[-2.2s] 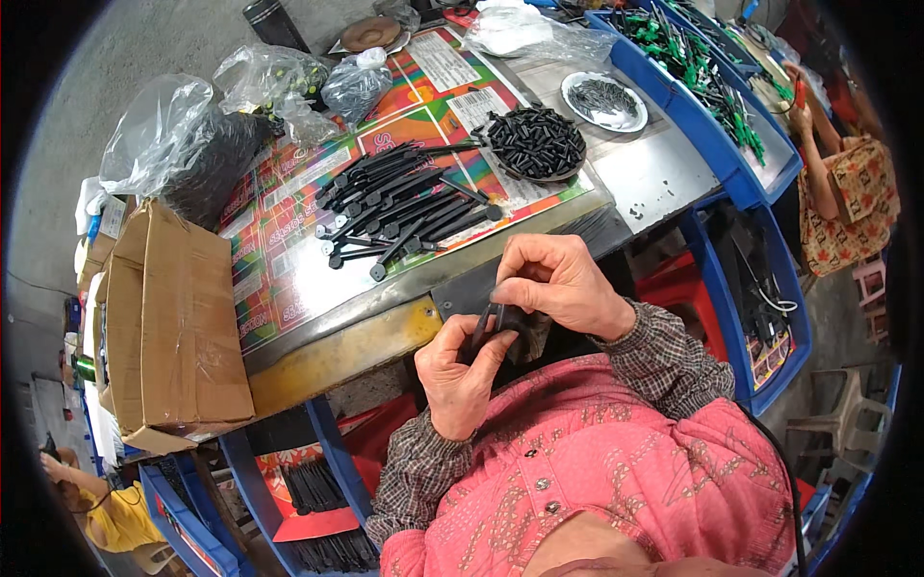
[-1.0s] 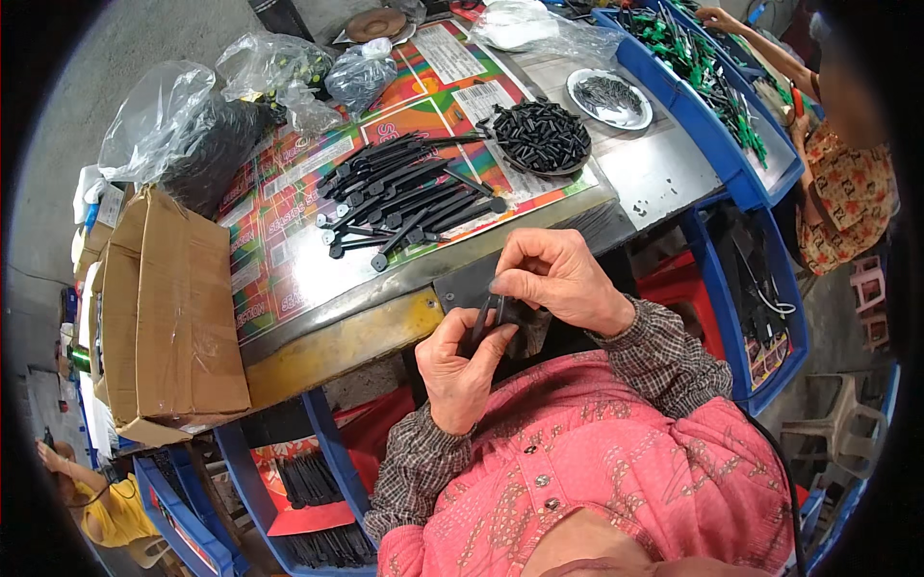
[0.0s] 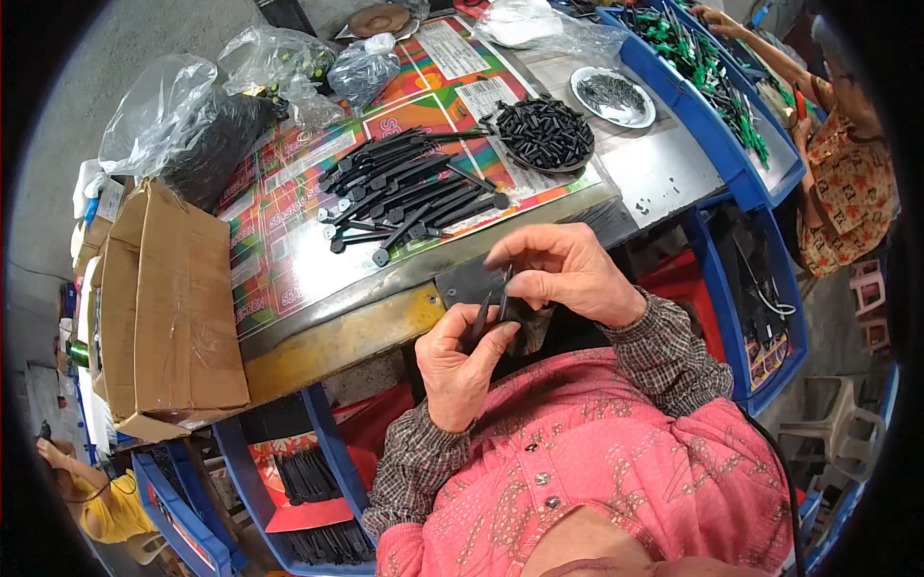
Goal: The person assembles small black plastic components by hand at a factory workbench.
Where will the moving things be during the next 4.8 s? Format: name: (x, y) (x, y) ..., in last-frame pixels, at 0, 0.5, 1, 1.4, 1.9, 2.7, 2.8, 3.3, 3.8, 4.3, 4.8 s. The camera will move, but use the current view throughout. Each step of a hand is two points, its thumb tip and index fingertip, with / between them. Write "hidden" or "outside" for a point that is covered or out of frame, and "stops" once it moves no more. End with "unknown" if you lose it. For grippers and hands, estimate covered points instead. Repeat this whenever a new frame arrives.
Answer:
pair of black plastic rods: (489, 314) (489, 315) (486, 313) (485, 315) (485, 314) (491, 318) (491, 318) (488, 316) (464, 327) (380, 394) (281, 476)
left hand: (509, 325)/(500, 322) (510, 328)/(501, 319) (507, 326)/(495, 321) (508, 325)/(499, 319) (510, 324)/(500, 318) (504, 323)/(509, 314) (503, 328)/(508, 317) (507, 328)/(502, 323) (481, 326)/(483, 316) (385, 407)/(395, 402) (276, 474)/(269, 475)
right hand: (507, 283)/(500, 275) (499, 286)/(508, 285) (502, 273)/(499, 274) (497, 280)/(501, 280) (498, 270)/(497, 279) (506, 269)/(498, 276) (504, 270)/(498, 276) (490, 279)/(497, 281) (499, 262)/(496, 269) (522, 240)/(519, 245) (521, 237)/(520, 244)

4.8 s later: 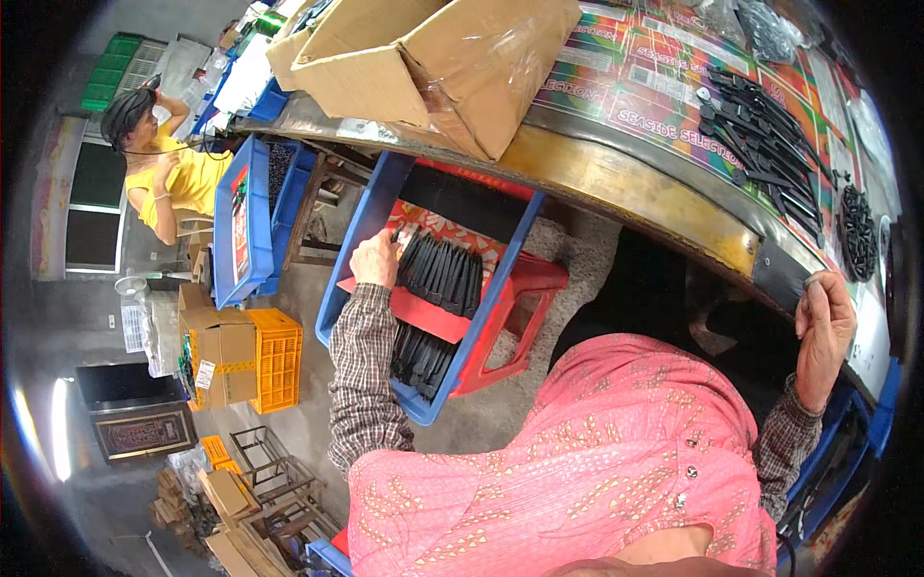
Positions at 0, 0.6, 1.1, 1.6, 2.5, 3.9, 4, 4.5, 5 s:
black plastic rod with round head: (788, 187) (788, 187) (788, 187) (788, 187) (784, 172) (809, 283) (811, 289) (812, 328) (807, 326)
small metal spring: hidden hidden hidden hidden hidden hidden (889, 283) (830, 309) (819, 310)
left hand: (397, 243)/(389, 238) (401, 253)/(394, 240) (391, 264)/(382, 248) (575, 194)/(580, 182) (743, 180)/(750, 167) (769, 281)/(769, 272) (771, 288)/(773, 277) (776, 330)/(774, 319) (774, 332)/(770, 320)
right hand: (817, 280)/(809, 282) (815, 282)/(808, 283) (803, 287)/(797, 290) (809, 290)/(804, 292) (842, 299)/(838, 299) unknown

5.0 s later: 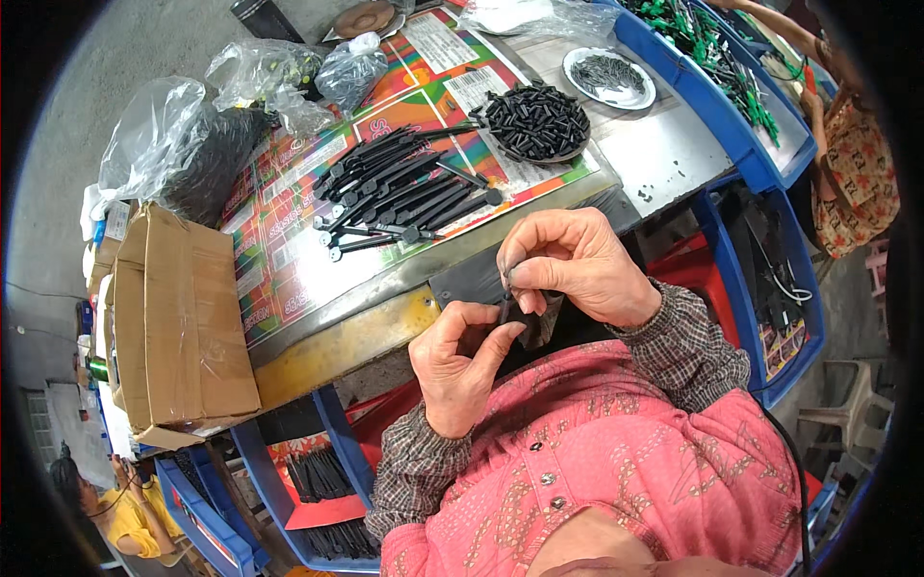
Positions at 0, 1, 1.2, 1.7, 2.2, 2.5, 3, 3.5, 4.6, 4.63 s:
black plastic rod with round head: (502, 314) (497, 311) (492, 306) (484, 302) (487, 303) (493, 306) (501, 316) (496, 318) (490, 322) (489, 322)
small metal spring: (507, 284) (501, 290) (498, 280) (489, 279) (492, 279) (498, 279) (508, 287) hidden hidden hidden
small black plastic cap: hidden hidden hidden hidden hidden (545, 192) (510, 264) (498, 286) hidden hidden
left hand: (513, 325)/(497, 324) (507, 321)/(491, 320) (503, 318)/(487, 315) (494, 317)/(478, 310) (497, 318)/(482, 306) (505, 321)/(490, 312) (510, 330)/(498, 322) stops
right hand: (515, 271)/(512, 270) (504, 282)/(504, 280) (518, 267)/(519, 258) (578, 161)/(573, 147) (577, 156)/(575, 146) (557, 198)/(553, 186) (515, 265)/(506, 260) (504, 292)/(495, 284) (489, 303)/(491, 293) (489, 303)/(491, 293)

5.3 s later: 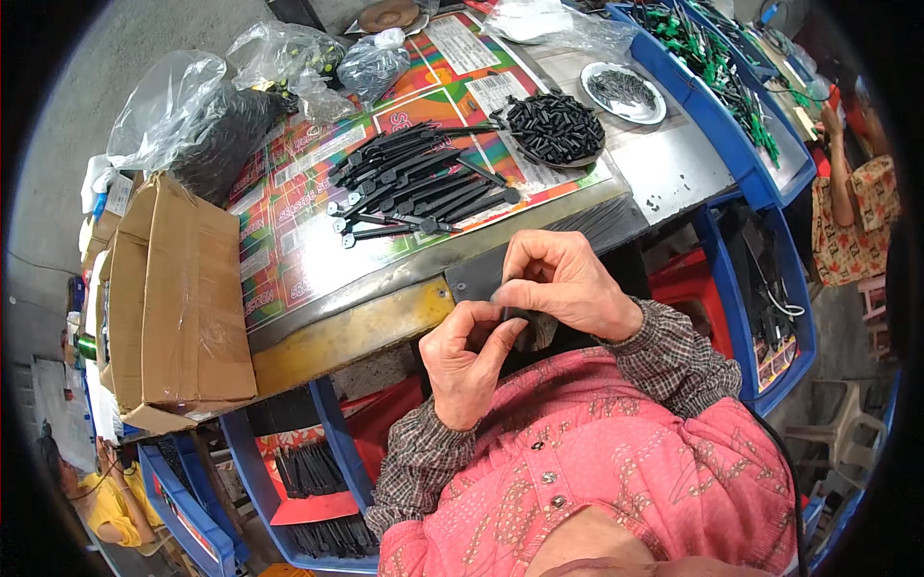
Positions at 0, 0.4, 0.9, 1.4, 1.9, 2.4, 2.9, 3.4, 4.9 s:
black plastic rod with round head: (505, 314) (504, 316) (503, 317) (503, 315) (503, 314) (493, 322) (498, 327) (343, 412) hidden
left hand: (517, 323)/(502, 322) (516, 322)/(500, 326) (514, 322)/(497, 323) (514, 323)/(498, 324) (514, 321)/(498, 319) (510, 324)/(493, 322) (514, 332)/(491, 326) (343, 411)/(334, 409) (373, 251)/(369, 234)
right hand: (502, 295)/(502, 286) (500, 296)/(502, 287) (500, 297)/(502, 290) (497, 296)/(506, 291) (498, 295)/(505, 290) (493, 299)/(504, 295) (496, 302)/(508, 298) (511, 273)/(518, 273) (518, 278)/(526, 274)

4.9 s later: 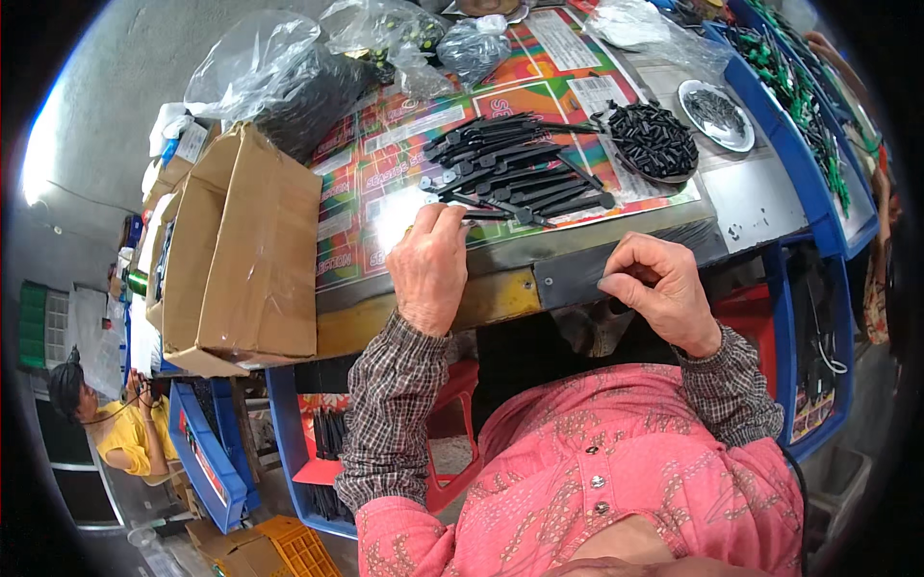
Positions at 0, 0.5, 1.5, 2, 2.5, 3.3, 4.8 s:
black plastic rod with round head: (479, 216) (490, 218) (533, 236) (548, 244) (590, 277) (608, 310) (582, 292)
small metal spring: hidden hidden hidden hidden (719, 158) (614, 282) (577, 278)
left hand: (460, 230)/(460, 214) (471, 234)/(473, 225) (488, 267)/(485, 255) (505, 277)/(503, 260) (556, 297)/(555, 284) (595, 326)/(585, 316) (570, 310)/(558, 303)
right hand: (603, 282)/(611, 280) (647, 232)/(653, 226) (720, 133)/(719, 132) (721, 132)/(726, 128) (719, 168)/(720, 164) (625, 276)/(618, 275) (682, 191)/(682, 177)

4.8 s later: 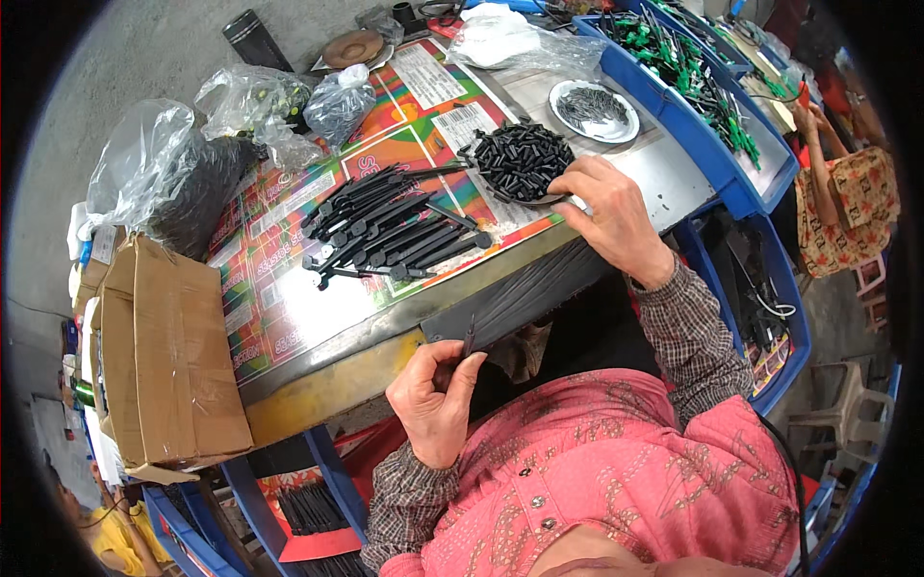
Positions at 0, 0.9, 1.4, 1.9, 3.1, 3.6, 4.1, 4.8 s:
black plastic rod with round head: (466, 349) (470, 352) (496, 354) (495, 359) (486, 362) (484, 363) stops
small metal spring: (472, 323) (475, 330) (503, 327) (501, 331) hidden hidden hidden hidden
left hand: (473, 356)/(459, 352) (480, 357)/(465, 353) (500, 366)/(486, 362) (502, 371)/(488, 367) (499, 368)/(485, 365) (495, 367)/(483, 366) (492, 369)/(479, 369) (489, 369)/(474, 369)
right hand: (565, 206)/(562, 192) (562, 211)/(558, 200) (511, 310)/(504, 299) (508, 317)/(501, 311) (488, 348)/(491, 339) (481, 346)/(490, 340) (478, 348)/(481, 339) (475, 351)/(477, 341)

